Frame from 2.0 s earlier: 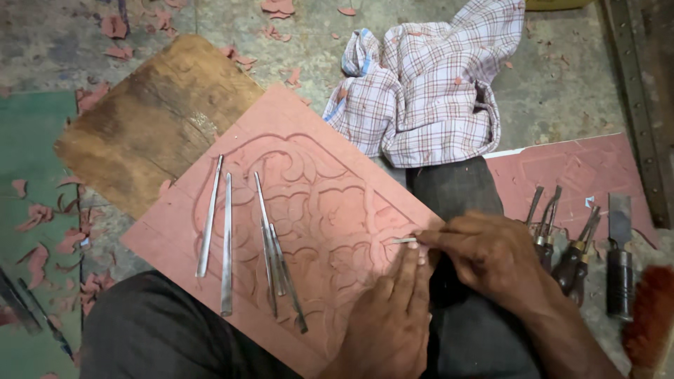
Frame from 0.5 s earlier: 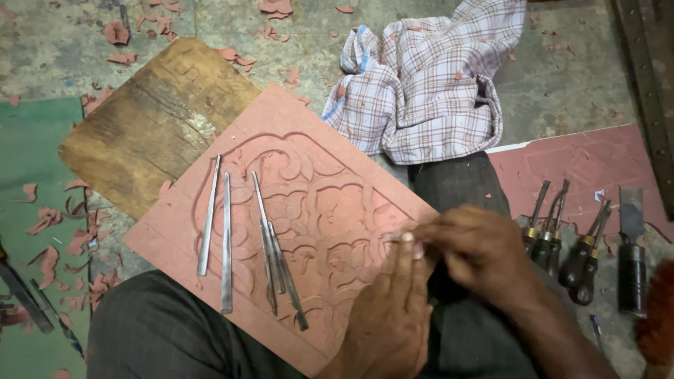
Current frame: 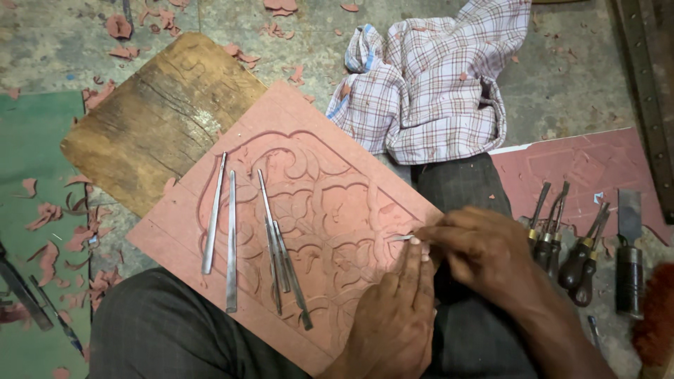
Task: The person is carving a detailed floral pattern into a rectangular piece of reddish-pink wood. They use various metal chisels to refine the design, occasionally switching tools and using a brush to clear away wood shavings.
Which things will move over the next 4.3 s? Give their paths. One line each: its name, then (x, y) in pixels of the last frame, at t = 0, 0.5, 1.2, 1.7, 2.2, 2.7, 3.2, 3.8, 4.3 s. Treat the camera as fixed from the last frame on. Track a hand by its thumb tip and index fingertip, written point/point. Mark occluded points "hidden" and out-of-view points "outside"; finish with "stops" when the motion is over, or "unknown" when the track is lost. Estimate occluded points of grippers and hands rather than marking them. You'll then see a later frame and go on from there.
thin steel carving chisel: (415, 237) (446, 270) (431, 199) (400, 199) (396, 203) (414, 233) (390, 213) (413, 214) (414, 215)
left hand: (434, 314)/(424, 258) (462, 336)/(453, 293) (402, 203)/(391, 208) (404, 190)/(393, 187) (397, 191)/(387, 196) (403, 207)/(398, 203) (396, 205)/(379, 194) (416, 209)/(412, 196) (416, 210)/(410, 200)
right hand: (447, 245)/(421, 228) (470, 284)/(460, 267) (548, 358)/(545, 327) (545, 370)/(552, 336) (521, 371)/(557, 342) (519, 366)/(554, 339) (518, 366)/(553, 340) (520, 366)/(549, 337) (523, 366)/(550, 335)

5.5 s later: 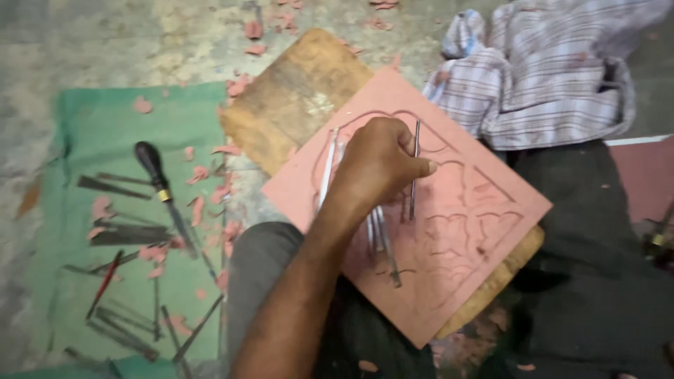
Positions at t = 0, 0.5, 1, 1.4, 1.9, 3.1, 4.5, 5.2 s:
thin steel carving chisel: (414, 171) (444, 196) stops
slim dark steel chisel: (371, 223) (371, 223) (371, 253) (383, 163) (492, 179) (482, 195) (483, 203) (450, 169)
left hand: (431, 167)/(408, 161) (353, 189)/(352, 181) (372, 223)/(362, 221) (366, 202)/(358, 184) (495, 179)/(489, 176) (481, 193)/(470, 197) (490, 199)/(478, 195) (452, 163)/(448, 164)
right hand: (582, 359)/(621, 327) (571, 343)/(605, 310) unknown

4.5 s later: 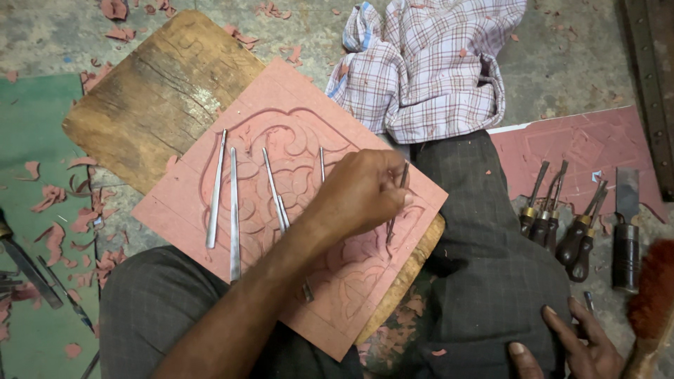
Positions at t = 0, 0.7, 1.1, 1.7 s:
slim dark steel chisel: (397, 203) (356, 173) (377, 210) (366, 218)
left hand: (405, 196)/(394, 193) (365, 164)/(361, 165) (384, 202)/(370, 200) (373, 208)/(361, 215)

